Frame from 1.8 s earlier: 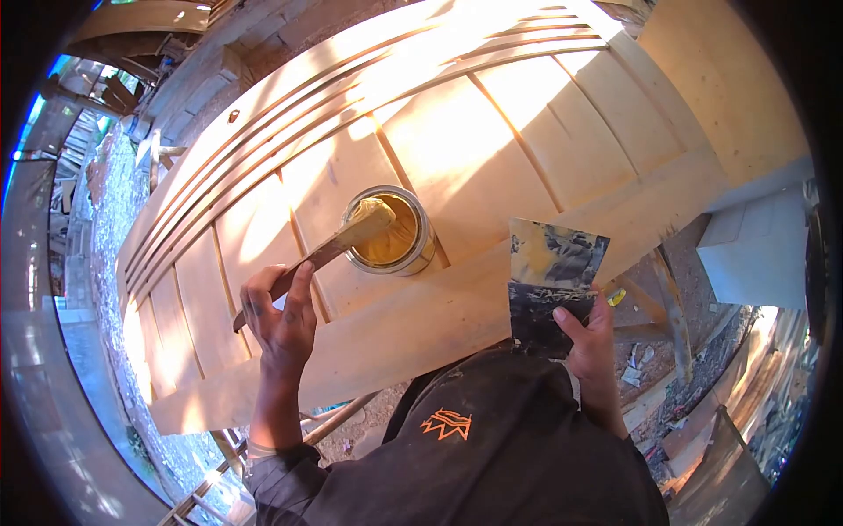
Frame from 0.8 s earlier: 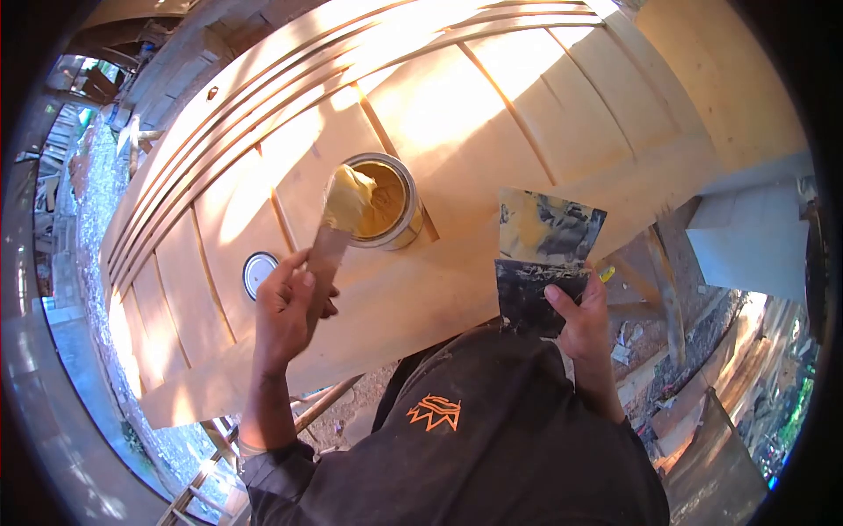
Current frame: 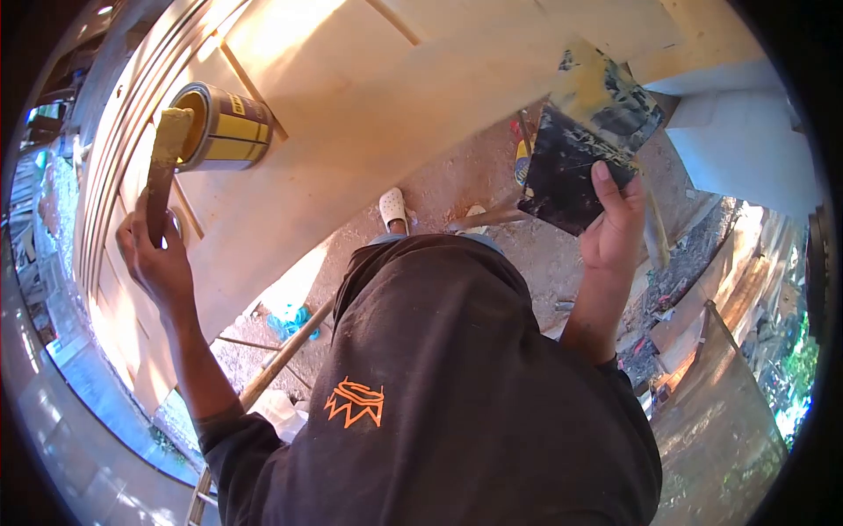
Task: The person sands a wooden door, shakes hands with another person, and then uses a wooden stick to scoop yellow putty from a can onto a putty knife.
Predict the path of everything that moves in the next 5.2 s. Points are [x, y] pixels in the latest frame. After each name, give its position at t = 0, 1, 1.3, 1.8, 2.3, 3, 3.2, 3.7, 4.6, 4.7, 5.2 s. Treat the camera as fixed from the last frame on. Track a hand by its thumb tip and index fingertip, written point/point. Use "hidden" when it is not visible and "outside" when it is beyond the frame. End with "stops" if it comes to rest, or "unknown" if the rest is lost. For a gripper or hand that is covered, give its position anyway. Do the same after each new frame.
wooden stick with yellow putty on its tip: [161, 178] [166, 169] [163, 194] [155, 209] [161, 203] [144, 174] [140, 164] [155, 168] [135, 152] [136, 156] [132, 197]
wide metal putty knives with black handles: [589, 137] [630, 175] [635, 167] [529, 118] [339, 106] [310, 108] [300, 123] [327, 129] [171, 176] [169, 177] [204, 201]
left hand: [166, 216]/[145, 190] [176, 198]/[165, 184] [174, 219]/[162, 203] [155, 238]/[147, 216] [149, 225]/[160, 200] [135, 205]/[117, 173] [115, 195]/[104, 180] [142, 204]/[143, 179] [128, 184]/[113, 154] [131, 185]/[117, 157] [122, 219]/[113, 197]
right hand: [598, 163]/[607, 137] [638, 197]/[636, 173] [647, 196]/[649, 167] [543, 144]/[554, 100] [352, 121]/[356, 77] [318, 115]/[338, 75] [315, 134]/[331, 95] [347, 140]/[363, 101] [181, 163]/[181, 116] [181, 168]/[176, 118] [226, 199]/[196, 149]

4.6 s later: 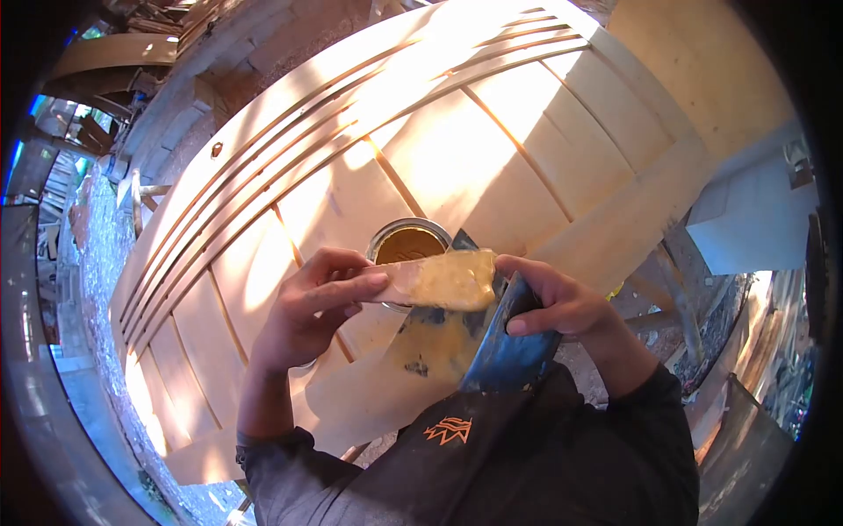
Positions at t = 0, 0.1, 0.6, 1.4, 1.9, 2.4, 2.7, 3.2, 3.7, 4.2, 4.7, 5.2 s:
wooden stick with yellow putty on its tip: [399, 283] [397, 286] [366, 323] [385, 313] [345, 312] [412, 318] [393, 324] [370, 334] [364, 329] [367, 331] [364, 329] [353, 325]
wide metal putty knives with black handles: [482, 331] [481, 331] [492, 353] [503, 351] [503, 348] [501, 355] [509, 352] [499, 354] [500, 347] [502, 345] [505, 341] [493, 325]
left hand: [358, 306]/[384, 278] [360, 308]/[387, 283] [327, 337]/[356, 321] [334, 306]/[348, 306] [316, 317]/[322, 302] [383, 335]/[411, 305] [358, 335]/[395, 313] [333, 348]/[368, 325] [317, 338]/[357, 319] [316, 336]/[369, 327] [305, 344]/[363, 325] [303, 347]/[341, 316]
right hand: [518, 329]/[477, 273] [515, 333]/[473, 273] [519, 354]/[477, 304] [531, 349]/[486, 295] [530, 352]/[483, 297] [527, 351]/[482, 297] [531, 348]/[491, 293] [519, 351]/[479, 304] [520, 343]/[482, 294] [523, 340]/[484, 290] [526, 336]/[487, 281] [519, 330]/[481, 281]

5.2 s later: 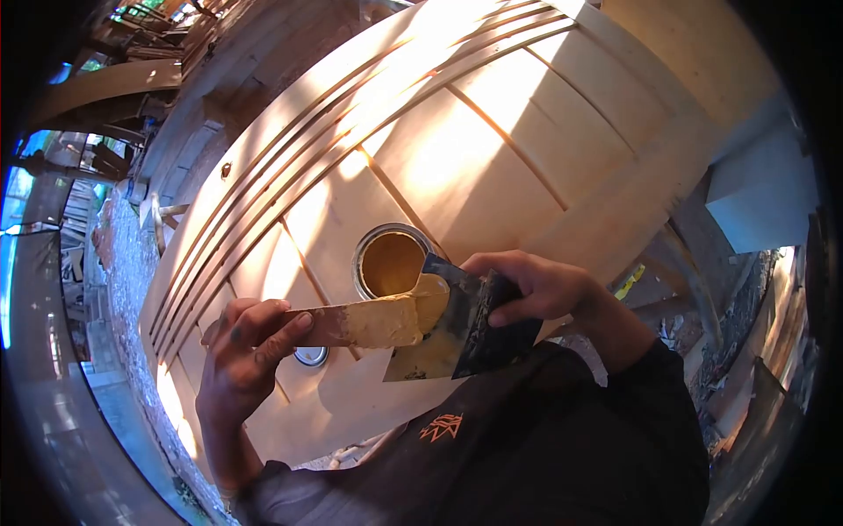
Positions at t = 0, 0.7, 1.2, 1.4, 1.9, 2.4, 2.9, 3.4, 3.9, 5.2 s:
wooden stick with yellow putty on its tip: [329, 326] [320, 295] [322, 321] [314, 298] [334, 304] [324, 314] [305, 293] [328, 308] [321, 317] [313, 327]
left hand: [291, 346]/[312, 319] [301, 317]/[310, 284] [288, 332]/[304, 302] [293, 326]/[293, 291] [325, 302]/[311, 293] [297, 313]/[294, 310] [287, 319]/[295, 301] [299, 316]/[302, 301] [301, 322]/[302, 309] [274, 337]/[296, 320]
right hand: [492, 326]/[450, 280] [484, 317]/[440, 263] [490, 324]/[448, 274] [491, 324]/[446, 268] [490, 328]/[447, 273] [490, 330]/[449, 280] [490, 323]/[450, 265] [493, 330]/[454, 281] stops

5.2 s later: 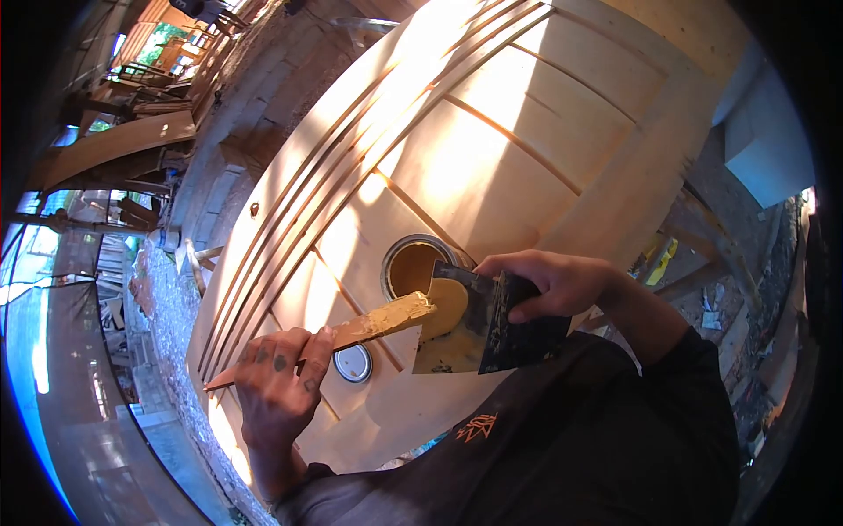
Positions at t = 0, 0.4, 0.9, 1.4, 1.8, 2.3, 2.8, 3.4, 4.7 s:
wooden stick with yellow putty on its tip: [342, 335] [336, 331] [344, 310] [371, 313] [357, 310] [365, 312] [369, 314] [352, 310] [377, 328]
left hand: [309, 348]/[326, 330] [305, 346]/[319, 324] [339, 327]/[319, 291] [349, 326]/[352, 312] [354, 323]/[344, 303] [340, 320]/[350, 304] [338, 327]/[359, 307] [326, 328]/[331, 299] [384, 357]/[371, 308]
right hand: [512, 321]/[470, 278] [513, 321]/[471, 279] [514, 324]/[469, 278] [511, 317]/[472, 268] [515, 320]/[472, 272] [519, 322]/[477, 278] [518, 321]/[479, 278] [521, 323]/[480, 278] [529, 320]/[489, 271]

